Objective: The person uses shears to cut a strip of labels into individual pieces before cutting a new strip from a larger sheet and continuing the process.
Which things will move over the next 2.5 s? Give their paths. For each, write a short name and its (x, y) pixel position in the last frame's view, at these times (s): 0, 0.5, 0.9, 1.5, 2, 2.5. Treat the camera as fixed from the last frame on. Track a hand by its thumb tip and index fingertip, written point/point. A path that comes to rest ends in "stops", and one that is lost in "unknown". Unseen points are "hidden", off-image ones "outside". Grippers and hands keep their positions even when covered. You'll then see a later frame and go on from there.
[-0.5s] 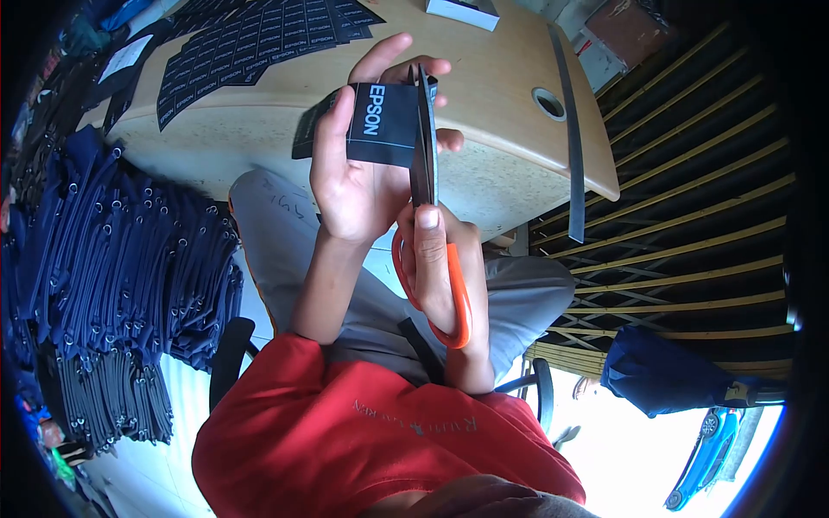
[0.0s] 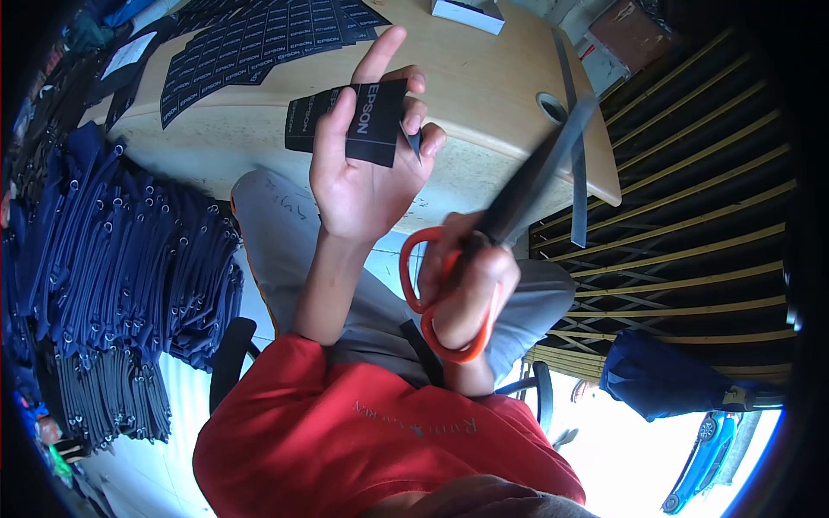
orange-handled shears: (482, 243) (490, 217) (559, 216) (583, 222) (517, 235) (608, 231)
short black Epson label strip: (350, 122) (448, 141) (475, 57) (464, 29) stops
single black Epson label: (413, 141) (454, 171) (520, 177) (549, 185) (510, 165) (526, 149)
left hand: (337, 95)/(398, 37) (410, 111)/(465, 65) (454, 44)/(483, 58) outside/(501, 42) (521, 180)/(505, 208) (524, 168)/(519, 188)
right hand: (493, 253)/(436, 253) (451, 206)/(481, 178) (539, 202)/(538, 203) (566, 207)/(564, 203) (498, 212)/(528, 198) (631, 247)/(591, 187)

